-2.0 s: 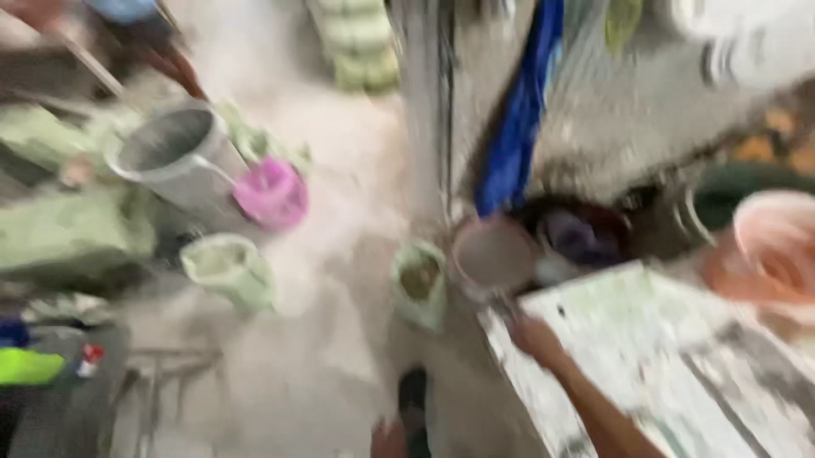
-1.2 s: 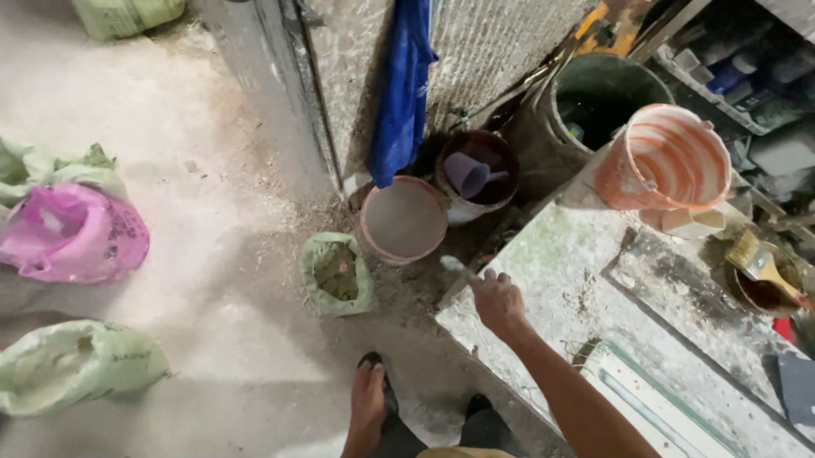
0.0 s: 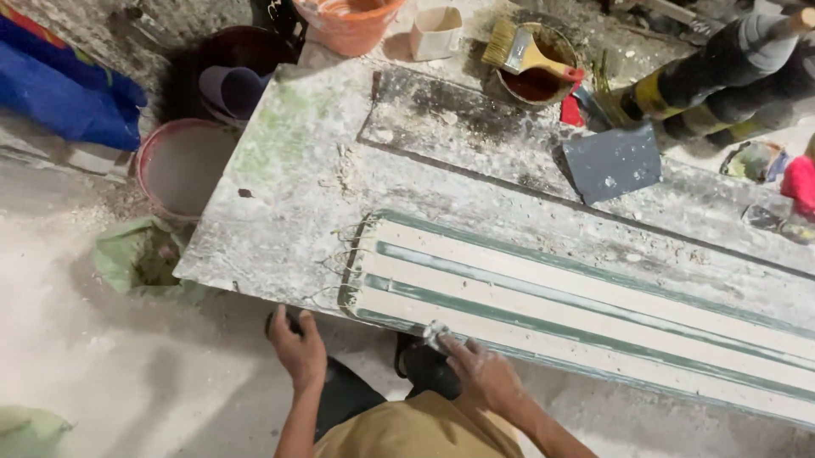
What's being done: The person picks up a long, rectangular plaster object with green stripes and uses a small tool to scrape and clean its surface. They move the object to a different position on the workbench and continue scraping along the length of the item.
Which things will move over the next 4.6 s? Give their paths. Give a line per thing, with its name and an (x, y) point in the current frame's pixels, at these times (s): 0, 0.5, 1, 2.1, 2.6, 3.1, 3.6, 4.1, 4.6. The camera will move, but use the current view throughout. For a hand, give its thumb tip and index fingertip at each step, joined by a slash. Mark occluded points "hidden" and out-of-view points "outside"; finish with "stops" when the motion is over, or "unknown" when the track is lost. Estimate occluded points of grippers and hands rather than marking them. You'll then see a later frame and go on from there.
small metal scraper: (439, 337) (430, 288) (410, 282) (403, 269) (444, 289) (437, 285) (393, 279) (399, 277) (409, 282)
left hand: (306, 316)/(283, 307) (371, 270)/(349, 246) (365, 277)/(349, 254) (375, 284)/(365, 269) (369, 280)/(356, 273) (363, 280)/(355, 270) (372, 284)/(362, 273) (377, 282)/(365, 274) (389, 295)/(379, 283)
right hand: (450, 361)/(444, 333) (445, 307)/(427, 284) (420, 301)/(412, 285) (424, 287)/(403, 268) (453, 304)/(440, 286) (444, 305)/(435, 286) (403, 297)/(395, 277) (405, 300)/(399, 275) (422, 304)/(411, 276)

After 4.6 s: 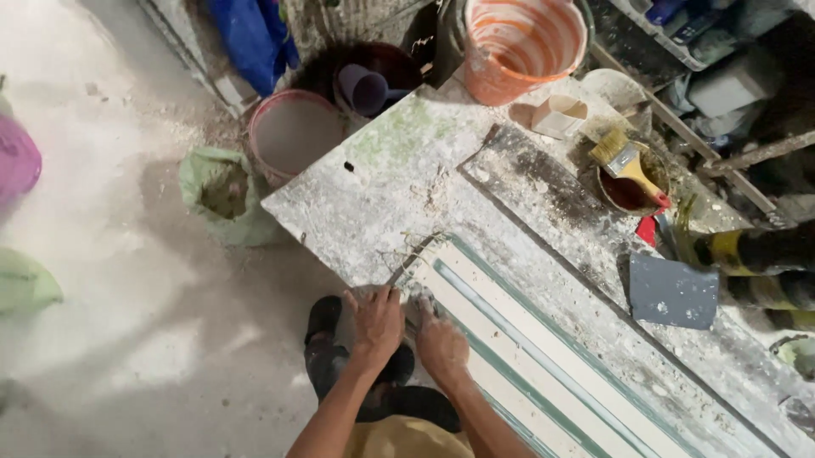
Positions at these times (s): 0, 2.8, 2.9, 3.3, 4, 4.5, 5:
small metal scraper: (423, 303) hidden outside outside outside outside outside

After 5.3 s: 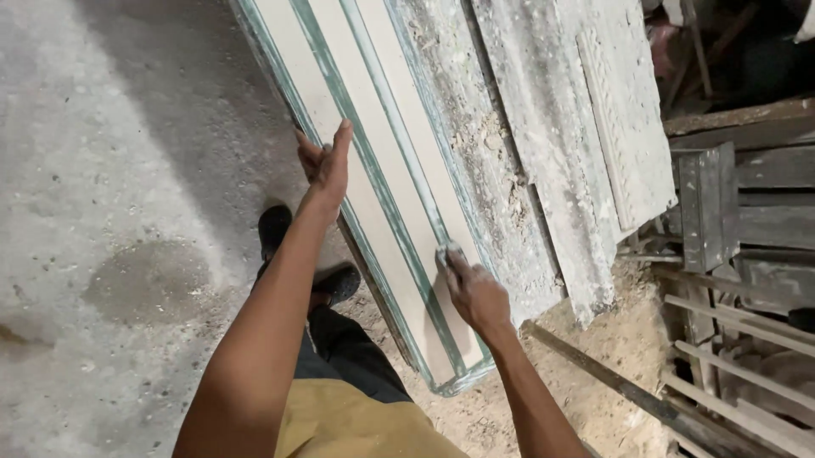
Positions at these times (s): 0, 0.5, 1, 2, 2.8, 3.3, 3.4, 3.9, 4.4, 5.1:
small metal scraper: (450, 258) (439, 218) (439, 213) (428, 202) (477, 338) (468, 327) (457, 285) (450, 247) (435, 213) (424, 159)
left hand: (323, 115)/(310, 130) (332, 123)/(341, 142) (340, 119)/(321, 138) (349, 119)/(319, 132) (375, 147)/(323, 86) (383, 135)/(305, 91) (383, 131)/(305, 88) (378, 138)/(301, 93) (377, 139)/(298, 92) (379, 142)/(308, 99)
right hand: (446, 274)/(449, 258) (439, 234)/(440, 217) (430, 229)/(437, 213) (423, 224)/(429, 206) (473, 349)/(476, 328) (464, 336)/(469, 315) (453, 302)/(459, 285) (446, 264)/(451, 249) (429, 228)/(436, 213) (420, 184)/(427, 168)

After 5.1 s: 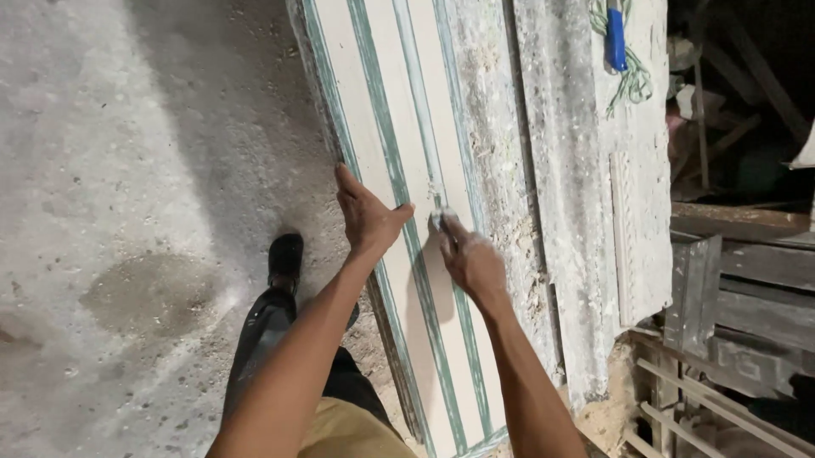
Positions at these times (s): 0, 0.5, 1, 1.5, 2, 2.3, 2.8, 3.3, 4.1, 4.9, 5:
small metal scraper: (444, 223) (454, 212) (447, 185) (452, 208) (456, 220) (452, 160) (445, 152) (434, 258) (419, 200) (424, 171) (433, 201)
left hand: (407, 207)/(342, 167) (410, 204)/(344, 165) (415, 208)/(348, 170) (419, 215)/(354, 175) (426, 218)/(356, 178) (432, 229)/(365, 187) (428, 239)/(363, 203) (349, 96)/(279, 67) (357, 120)/(295, 87) (361, 118)/(302, 87) (364, 120)/(304, 91)
right hand: (442, 246)/(445, 229) (449, 232)/(452, 217) (441, 205)/(445, 193) (446, 224)/(450, 210) (449, 228)/(452, 216) (448, 177)/(451, 165) (434, 171)/(448, 165) (429, 268)/(434, 251) (412, 223)/(419, 207) (416, 190)/(424, 179) (424, 214)/(431, 204)

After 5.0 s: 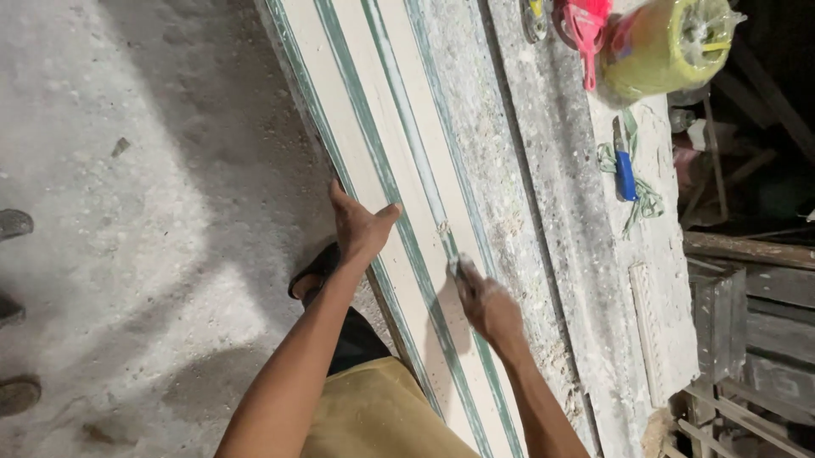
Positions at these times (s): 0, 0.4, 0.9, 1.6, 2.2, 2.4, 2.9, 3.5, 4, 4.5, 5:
small metal scraper: (461, 270) (446, 229) (447, 243) (455, 261) (453, 237) (457, 273) (453, 242) (439, 185) (444, 211) (441, 200) (452, 200)
left hand: (394, 209)/(336, 184) (394, 208)/(336, 184) (393, 215)/(335, 192) (376, 160)/(314, 141) (379, 162)/(317, 141) (378, 163)/(315, 143) (386, 164)/(323, 143) (386, 169)/(324, 143) (388, 164)/(324, 141) (392, 167)/(329, 145) (394, 166)/(331, 148)
right hand: (456, 285)/(459, 270) (444, 256)/(446, 238) (445, 268)/(446, 247) (449, 273)/(453, 260) (449, 257)/(453, 242) (451, 281)/(454, 265) (445, 249)/(449, 236) (435, 205)/(440, 191) (440, 232)/(443, 215) (436, 217)/(440, 200) (443, 211)/(448, 197)

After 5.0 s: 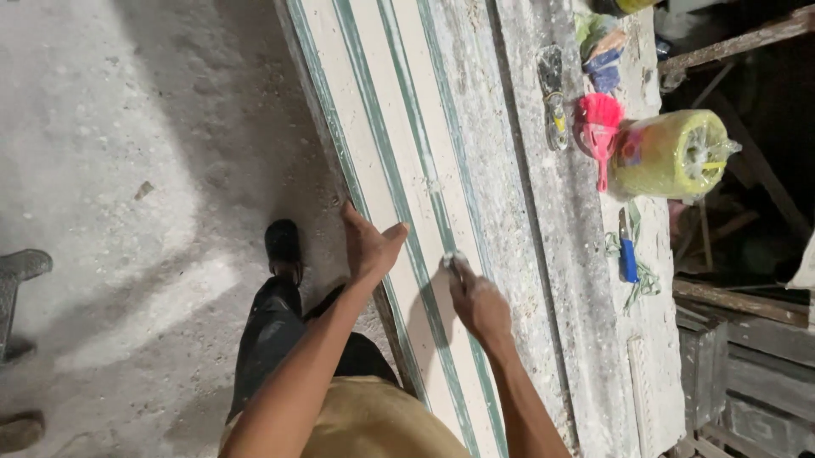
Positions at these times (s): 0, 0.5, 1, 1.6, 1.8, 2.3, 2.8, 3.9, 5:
small metal scraper: (455, 263) (451, 250) (446, 244) (425, 193) (444, 248) (443, 239) (439, 227) (418, 193) (400, 146)
left hand: (403, 227)/(346, 203) (399, 230)/(344, 207) (377, 190)/(308, 167) (379, 182)/(317, 158) (382, 184)/(321, 162) (391, 193)/(335, 171) (392, 195)/(338, 175) (357, 159)/(295, 150) (348, 50)/(272, 32)
right hand: (445, 273)/(451, 259) (441, 257)/(447, 243) (437, 256)/(441, 241) (419, 220)/(425, 202) (435, 263)/(440, 247) (431, 247)/(438, 234) (431, 237)/(436, 224) (408, 200)/(415, 190) (391, 146)/(398, 141)

